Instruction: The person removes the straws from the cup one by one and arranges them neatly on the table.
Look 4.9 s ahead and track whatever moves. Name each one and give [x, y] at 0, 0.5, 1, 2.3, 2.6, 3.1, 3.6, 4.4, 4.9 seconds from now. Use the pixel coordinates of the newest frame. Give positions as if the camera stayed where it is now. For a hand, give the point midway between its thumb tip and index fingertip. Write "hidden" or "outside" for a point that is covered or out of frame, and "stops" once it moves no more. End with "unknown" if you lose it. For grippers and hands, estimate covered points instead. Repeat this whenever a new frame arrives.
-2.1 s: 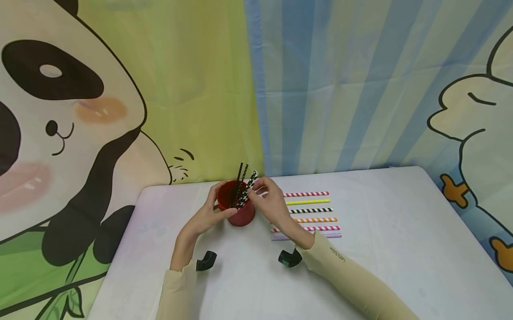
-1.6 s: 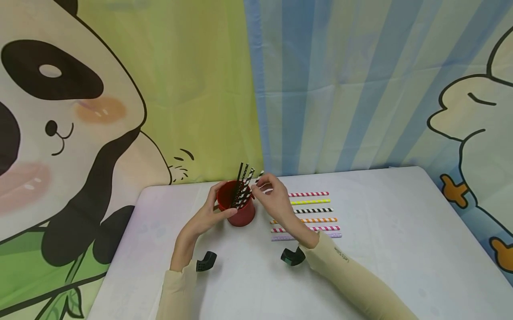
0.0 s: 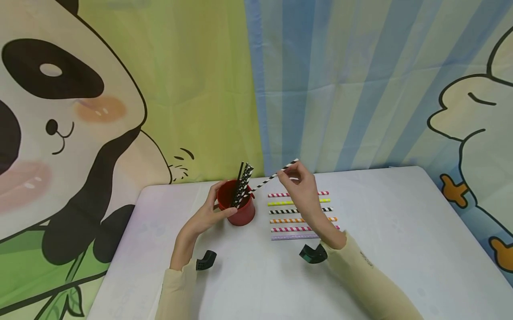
black and white striped straw: [273, 176] [281, 174] [294, 173] [318, 179] [329, 183] [342, 188] [355, 190] [363, 191] [362, 192]
right hand: [278, 173] [288, 171] [299, 171] [316, 176] [320, 181] [331, 189] [341, 190] [345, 192] [346, 193]

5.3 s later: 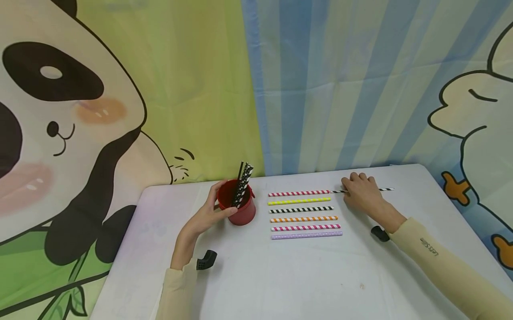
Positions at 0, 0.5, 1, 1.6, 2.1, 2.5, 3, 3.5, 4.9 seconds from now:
right hand: [346, 192] [345, 190] [337, 188] [310, 186] [286, 185] [266, 186] [250, 184] [245, 185] [247, 179]

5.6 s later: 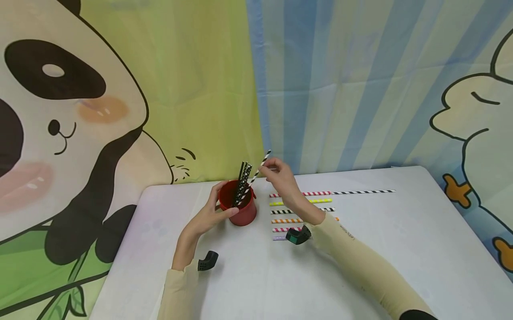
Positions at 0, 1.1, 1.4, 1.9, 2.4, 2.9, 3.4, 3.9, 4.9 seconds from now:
black and white striped straw: [254, 178] [272, 165] [278, 161] [289, 165] [297, 179] [310, 192] [324, 196] [342, 196] [368, 198]
right hand: [258, 169] [281, 157] [286, 152] [286, 156] [286, 176] [295, 194] [307, 198] [325, 199] [351, 201]

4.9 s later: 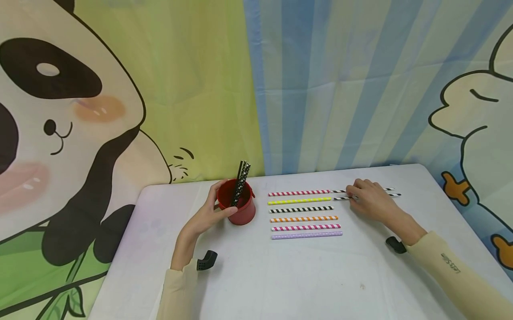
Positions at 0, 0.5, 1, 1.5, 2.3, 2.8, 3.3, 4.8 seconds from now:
right hand: [350, 199] [350, 199] [349, 198] [350, 198] [338, 193] [328, 192] [316, 187] [255, 185]

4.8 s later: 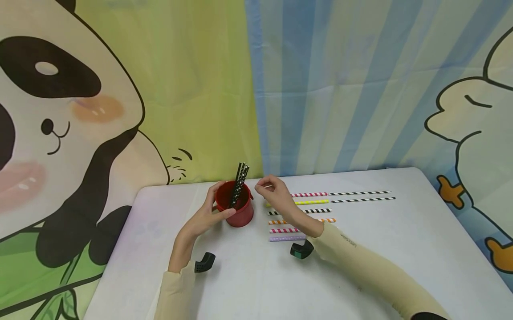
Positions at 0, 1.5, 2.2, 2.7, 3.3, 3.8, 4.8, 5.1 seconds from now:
black straw with small white pattern: [239, 185] [239, 186] [245, 183] [252, 178] [260, 176] [272, 172] [307, 175] [311, 180]
right hand: [254, 187] [241, 182] [248, 177] [256, 172] [269, 166] [283, 162] [304, 164] [303, 172]

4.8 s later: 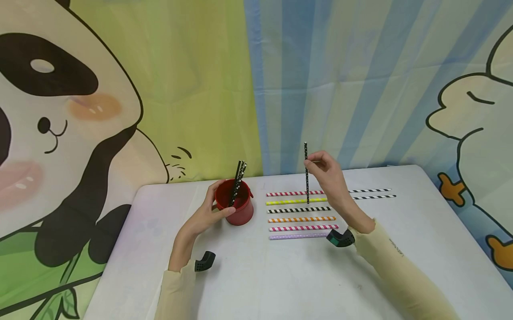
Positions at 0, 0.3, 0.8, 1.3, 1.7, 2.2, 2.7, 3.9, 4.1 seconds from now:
black straw with small white pattern: [307, 173] [310, 178] [322, 188] [339, 193] [347, 196] [358, 201] [365, 205] stops
right hand: [304, 162] [303, 170] [307, 188] [321, 197] [330, 200] [340, 204] [347, 206] stops

